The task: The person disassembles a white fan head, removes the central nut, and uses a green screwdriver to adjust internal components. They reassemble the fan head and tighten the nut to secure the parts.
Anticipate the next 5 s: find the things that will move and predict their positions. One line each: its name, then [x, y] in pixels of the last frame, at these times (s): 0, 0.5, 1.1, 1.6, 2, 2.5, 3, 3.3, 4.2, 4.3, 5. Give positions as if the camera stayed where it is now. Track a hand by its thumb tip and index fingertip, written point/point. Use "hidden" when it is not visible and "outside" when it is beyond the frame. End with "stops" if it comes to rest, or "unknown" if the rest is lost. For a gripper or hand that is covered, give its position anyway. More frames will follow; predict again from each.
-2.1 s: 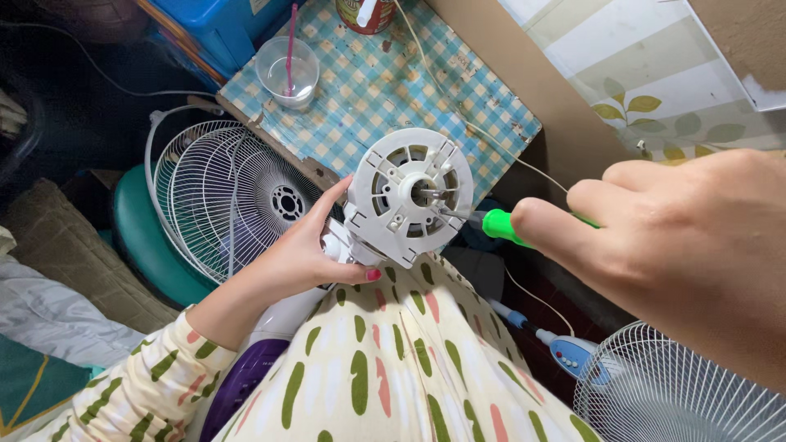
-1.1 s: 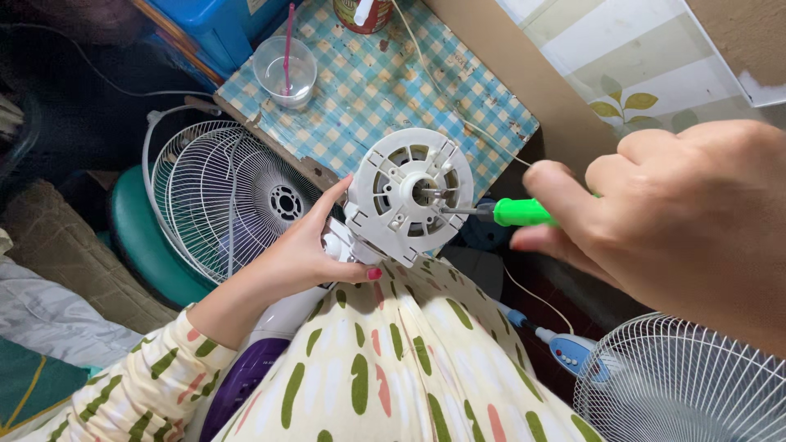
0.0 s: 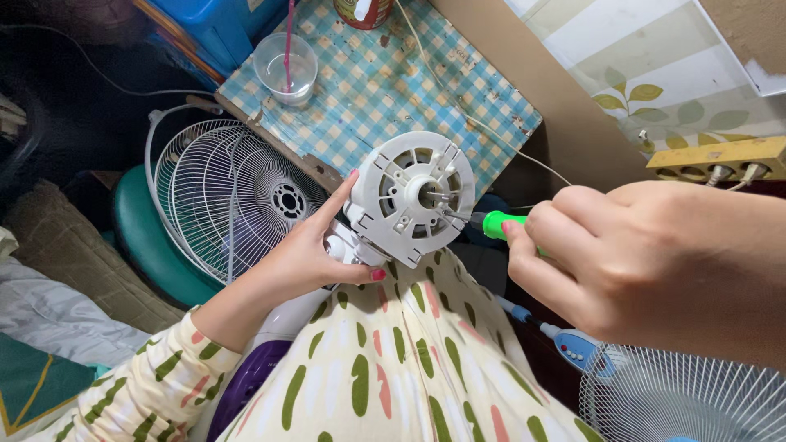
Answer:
white fan motor head: [411, 198] [412, 207] [417, 212] [420, 226] [423, 241] [430, 234] [423, 233] [428, 235] [422, 235] [420, 225] [342, 137]
green screwdriver: [501, 225] [520, 228] [521, 247] [531, 274] [525, 296] [525, 301] [522, 291] [531, 303] [548, 300] [579, 274] [438, 154]
left hand: [374, 277]/[358, 173] [377, 280]/[362, 181] [380, 287]/[367, 184] [382, 298]/[375, 195] [389, 305]/[387, 199] [390, 302]/[387, 195] [385, 302]/[381, 198] [387, 306]/[383, 196] [382, 305]/[371, 197] [379, 298]/[367, 198] [326, 241]/[285, 142]
right hand: [559, 263]/[538, 230] [554, 253]/[581, 232] [590, 269]/[543, 230] [571, 309]/[579, 284] [542, 326]/[557, 306] [550, 336]/[557, 309] [529, 297]/[544, 315] [553, 334]/[561, 313] [553, 292]/[579, 317] [578, 271]/[606, 289] [439, 158]/[448, 145]

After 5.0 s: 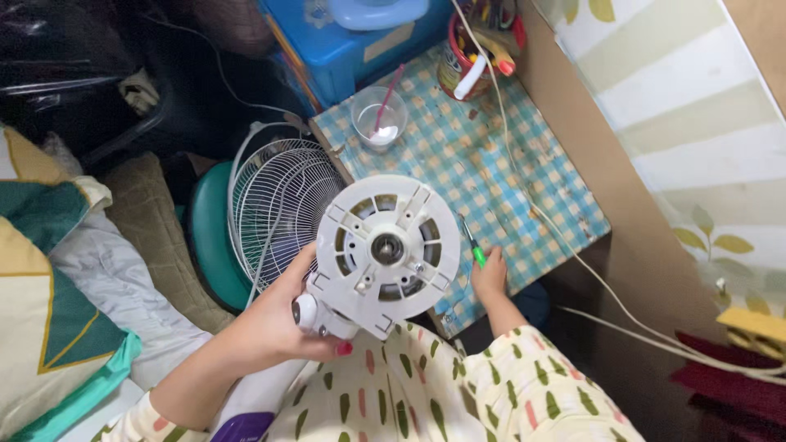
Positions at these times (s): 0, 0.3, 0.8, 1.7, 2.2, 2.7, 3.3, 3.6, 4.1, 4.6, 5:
white fan motor head: [386, 252] [344, 240] [314, 226] [288, 220] [283, 216] [294, 220] [375, 256] [413, 294] [426, 306] [435, 308] [441, 314]
green screwdriver: [476, 252] [464, 239] [468, 244] stops
left hand: [339, 348]/[336, 238] [314, 319]/[302, 240] [286, 290]/[274, 233] [263, 280]/[252, 230] [249, 276]/[245, 225] [244, 291]/[250, 224] [318, 334]/[333, 227] [352, 365]/[377, 248] [371, 376]/[389, 261] [380, 382]/[388, 265] [379, 389]/[392, 269]
right hand: [476, 256]/[488, 247] [461, 245]/[474, 235] [332, 41]/[327, 29] [318, 36]/[318, 34] [314, 44]/[311, 28] [311, 65]/[319, 60] [411, 211]/[406, 191] [411, 266]/[400, 252] [426, 292]/[419, 279] [429, 291]/[432, 248] [467, 251]/[432, 246]

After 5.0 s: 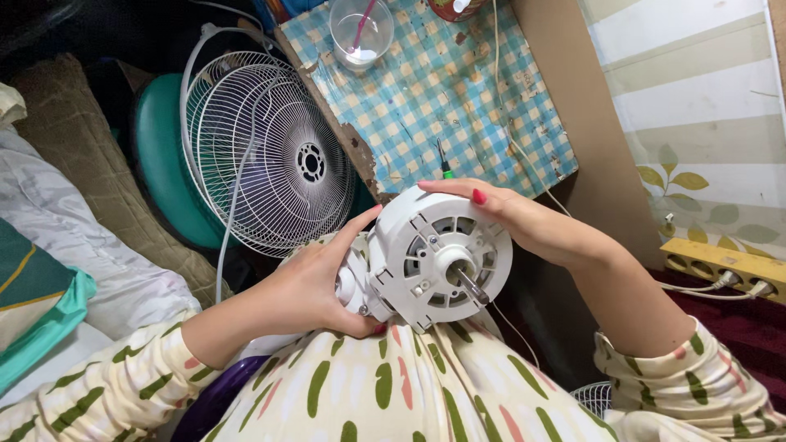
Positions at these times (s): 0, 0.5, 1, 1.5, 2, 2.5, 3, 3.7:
white fan motor head: [436, 257] [439, 266] [441, 274] [439, 273] [439, 277] [431, 269] [410, 239] [418, 239]
green screwdriver: [446, 169] [446, 169] [446, 169] [446, 169] [446, 169] [446, 169] [440, 179] [588, 231]
left hand: [375, 331]/[381, 208] [387, 292]/[388, 215] [387, 315]/[388, 221] [391, 310]/[386, 227] [399, 312]/[390, 228] [385, 332]/[377, 219] [371, 305]/[358, 188] [366, 309]/[364, 193]
right hand: [473, 193]/[424, 185] [464, 204]/[422, 192] [453, 257]/[428, 215] [454, 250]/[432, 212] [446, 264]/[433, 218] [501, 162]/[489, 150] [441, 196]/[460, 182] [678, 238]/[670, 201]

